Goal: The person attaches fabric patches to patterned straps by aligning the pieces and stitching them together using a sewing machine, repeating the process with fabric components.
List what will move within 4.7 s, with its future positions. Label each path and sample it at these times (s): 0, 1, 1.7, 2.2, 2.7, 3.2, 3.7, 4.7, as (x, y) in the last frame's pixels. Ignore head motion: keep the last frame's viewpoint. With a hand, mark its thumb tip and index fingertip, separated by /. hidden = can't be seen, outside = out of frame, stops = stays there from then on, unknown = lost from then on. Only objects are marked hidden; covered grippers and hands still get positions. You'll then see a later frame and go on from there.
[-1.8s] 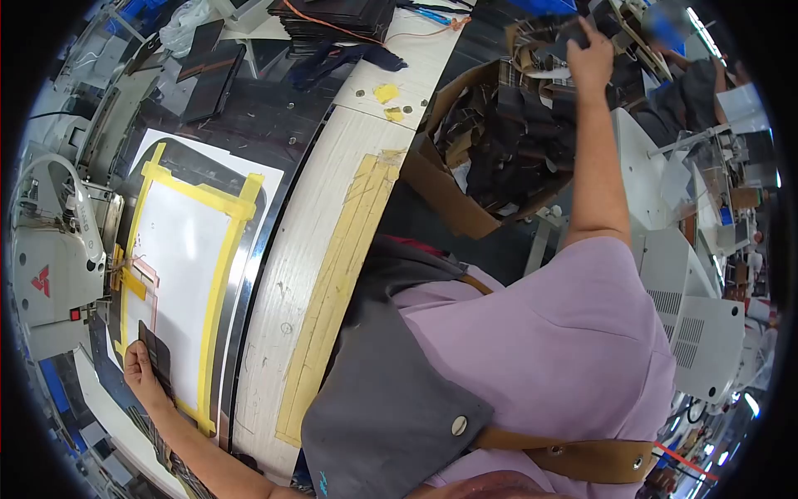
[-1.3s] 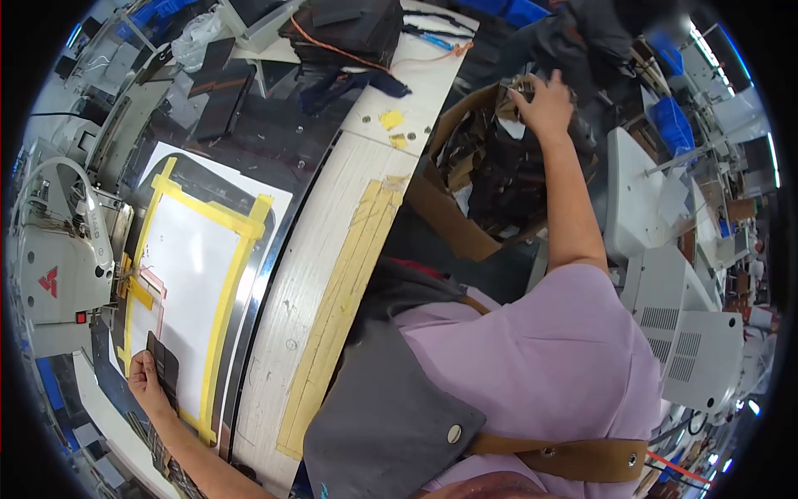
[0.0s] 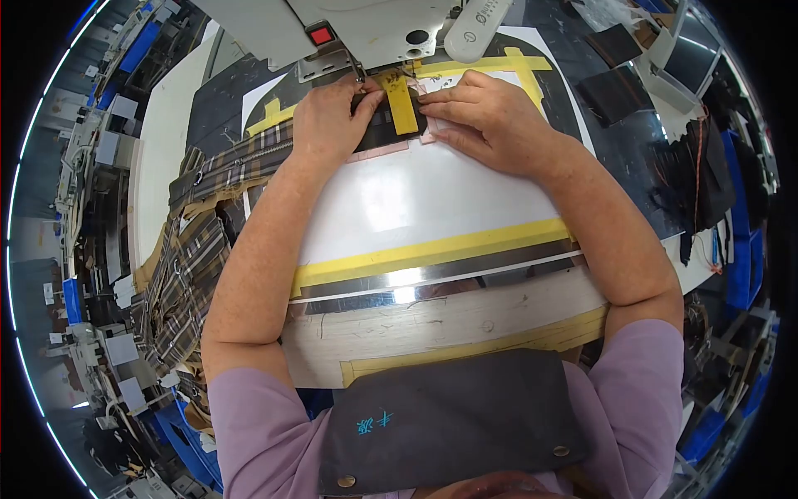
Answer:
plaid zipper strap: (243, 162) (249, 167) (248, 171) (247, 175) (246, 178) (248, 175) (243, 168) (265, 156)
dark fabric patch with red stripe: (614, 45) (614, 45) (614, 45) (614, 45) (614, 45) (614, 45) (592, 44) (443, 136)
left hand: (378, 94)/(369, 90) (370, 136)/(378, 111) (368, 130)/(375, 114) (370, 130)/(377, 114) (368, 129)/(376, 114) (367, 129)/(374, 112) (368, 128)/(371, 109) (403, 142)/(405, 152)
right hand: (441, 134)/(431, 113) (443, 133)/(432, 117) (595, 101)/(610, 95) (609, 115)/(616, 109) (612, 115)/(619, 112) (619, 90)/(620, 89) (602, 45)/(602, 37) (466, 153)/(421, 117)

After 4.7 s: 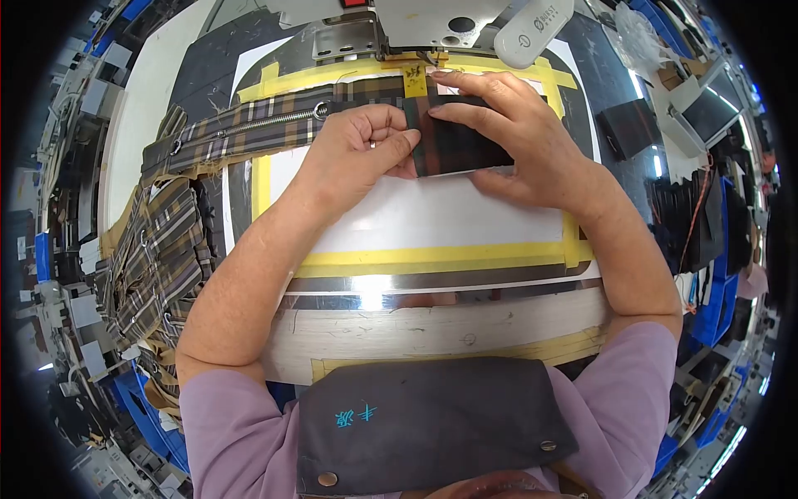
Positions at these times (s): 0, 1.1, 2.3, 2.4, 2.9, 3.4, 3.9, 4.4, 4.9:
plaid zipper strap: (256, 127) (256, 129) (263, 123) (262, 125) (259, 125) (257, 128) (261, 123) (264, 110) (260, 85)
dark fabric patch with red stripe: (459, 137) (468, 115) (466, 98) (466, 98) (468, 97) (463, 99) (469, 93) (466, 81) (458, 60)
left hand: (416, 136)/(415, 147) (412, 139)/(411, 141) (427, 164)/(436, 120) (429, 164)/(435, 120) (430, 165)/(433, 123) (419, 171)/(404, 114) (429, 173)/(413, 108) (423, 153)/(410, 92) (410, 110)/(403, 68)
right hand: (479, 161)/(444, 114) (487, 140)/(449, 102) (472, 120)/(445, 105) (471, 117)/(443, 106) (471, 114)/(447, 102) (472, 108)/(448, 99) (473, 104)/(449, 92) (471, 91)/(445, 76) (457, 61)/(439, 49)

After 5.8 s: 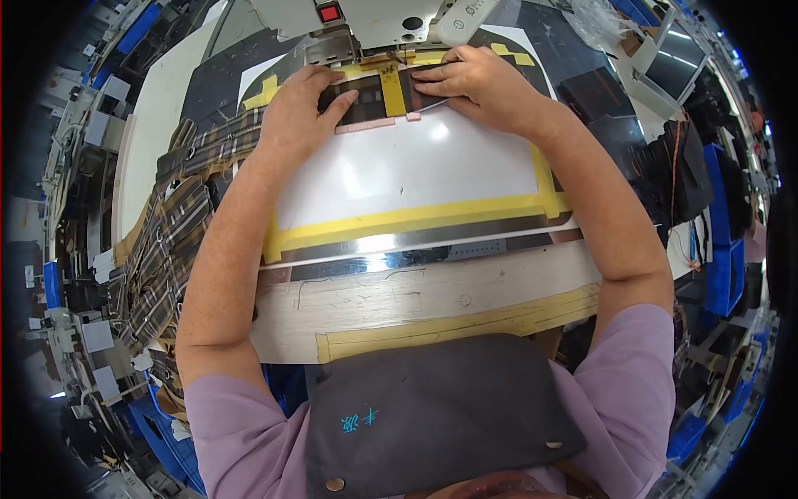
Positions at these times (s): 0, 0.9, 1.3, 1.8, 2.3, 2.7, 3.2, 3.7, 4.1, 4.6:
plaid zipper strap: (237, 135) (258, 134) (261, 126) (267, 126) (266, 128) (269, 126) (273, 126) (278, 122) (281, 120) (285, 122)
dark fabric patch with red stripe: (436, 87) (472, 97) (455, 80) (456, 81) (454, 81) (453, 82) (452, 84) (454, 83) (454, 65) (461, 69)
left hand: (348, 94)/(335, 74) (429, 140)/(400, 94) (411, 107)/(390, 80) (415, 102)/(387, 74) (414, 102)/(385, 75) (419, 103)/(389, 79) (418, 99)/(398, 82) (419, 97)/(399, 83) (415, 74)/(406, 71) (413, 73)/(413, 69)
right hand: (446, 99)/(421, 87) (488, 116)/(447, 76) (468, 97)/(450, 46) (467, 96)/(450, 46) (468, 92)/(447, 46) (461, 94)/(446, 46) (457, 93)/(447, 48) (455, 91)/(448, 49) (470, 83)/(463, 34) (464, 98)/(464, 38)

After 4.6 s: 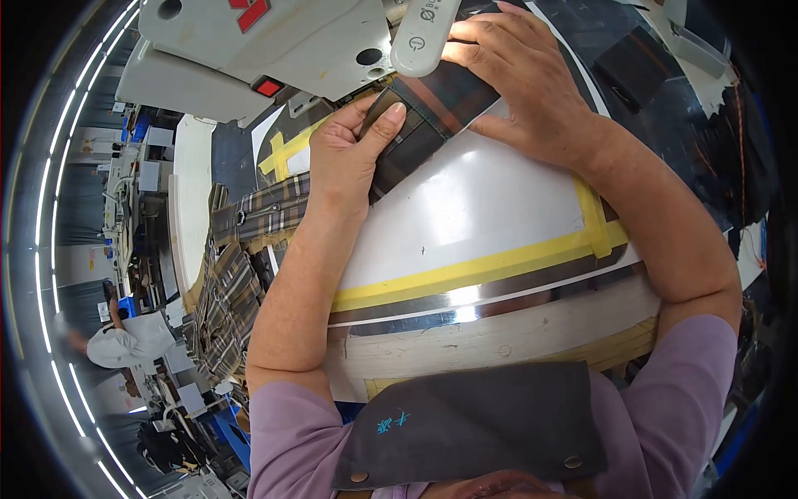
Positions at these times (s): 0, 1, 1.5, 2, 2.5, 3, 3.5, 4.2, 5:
plaid zipper strap: (281, 206) (279, 207) (280, 207) (281, 206) (281, 206) (262, 240) (203, 323) (307, 281) (255, 228)
dark fabric patch with red stripe: (455, 90) (454, 91) (455, 93) (456, 94) (461, 97) (467, 99) (43, 321) (223, 241) (199, 251)
left hand: (402, 108)/(406, 98) (401, 108)/(404, 99) (400, 107)/(402, 100) (402, 108)/(404, 101) (407, 111)/(407, 102) (425, 212)/(410, 193) unknown
right hand: (473, 121)/(441, 50) (475, 121)/(442, 54) (477, 116)/(440, 53) (473, 121)/(441, 51) (471, 116)/(444, 46) (490, 89)/(454, 36) (404, 369)/(328, 261) (427, 282)/(418, 228) (438, 157)/(425, 143)

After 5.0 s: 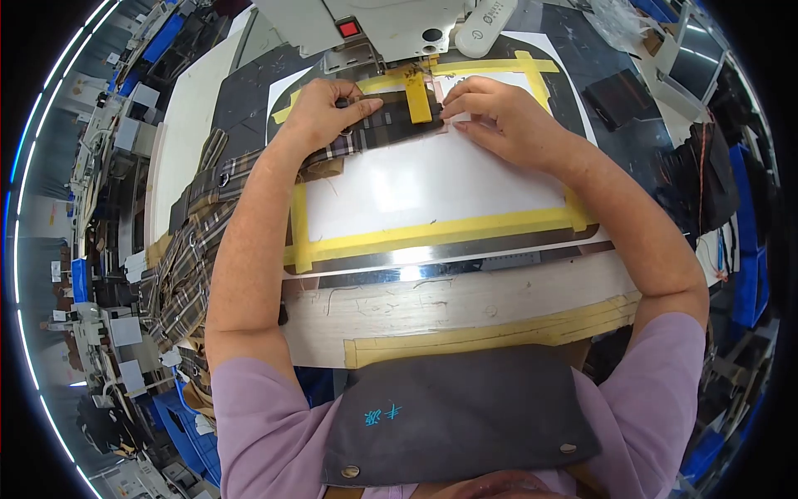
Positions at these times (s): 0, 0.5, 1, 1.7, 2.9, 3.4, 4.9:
plaid zipper strap: (268, 162) (285, 137) (286, 137) (288, 138) (301, 131) (227, 82) (353, 138)
dark fabric patch with red stripe: (178, 212) (178, 212) (178, 212) (178, 212) hidden (343, 172) (482, 111)
left hand: (378, 109)/(359, 116) (378, 106)/(358, 109) (378, 106)/(359, 110) (378, 109)/(359, 109) (238, 171)/(227, 148) (162, 61)/(187, 53) (446, 200)/(454, 166)
right hand: (457, 128)/(449, 115) (450, 134)/(439, 113) (450, 134)/(444, 113) (453, 131)/(447, 114) (497, 154)/(495, 146) (319, 397)/(268, 311) (470, 118)/(451, 100)

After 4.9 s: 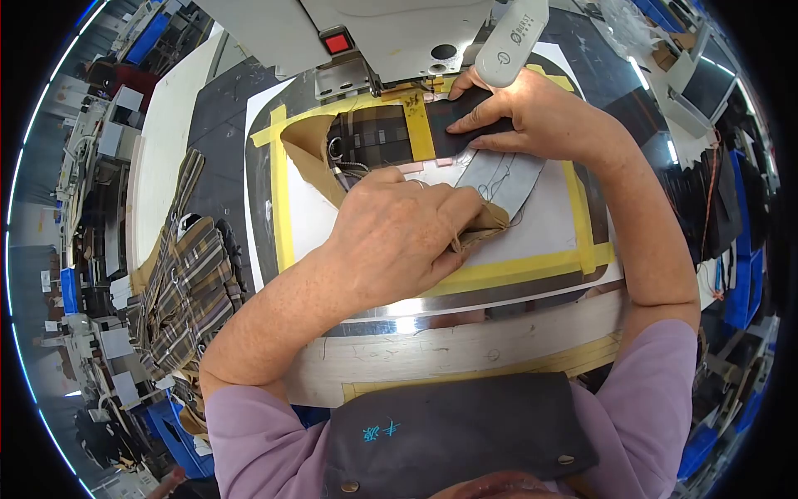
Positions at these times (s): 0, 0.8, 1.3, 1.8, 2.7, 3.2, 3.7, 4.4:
plaid zipper strap: (343, 175) (330, 170) (331, 169) (331, 164) (333, 124) (325, 120) (352, 195) (351, 235)
dark fabric patch with red stripe: (493, 140) (492, 149) (497, 149) (499, 145) (486, 109) (480, 104) (491, 154) (498, 128)
left hand: (451, 250)/(463, 214) (451, 233)/(433, 155) (456, 228)/(442, 155) (452, 222)/(442, 149) (435, 178)/(448, 138) (431, 182)/(422, 141) (337, 143)/(320, 100) (353, 136)/(359, 121)
right hand: (479, 149)/(458, 127) (479, 140)/(457, 128) (480, 135)/(461, 125) (477, 130)/(460, 120) (462, 90)/(441, 80) (463, 93)/(437, 73) (480, 148)/(449, 109) (512, 124)/(472, 78)

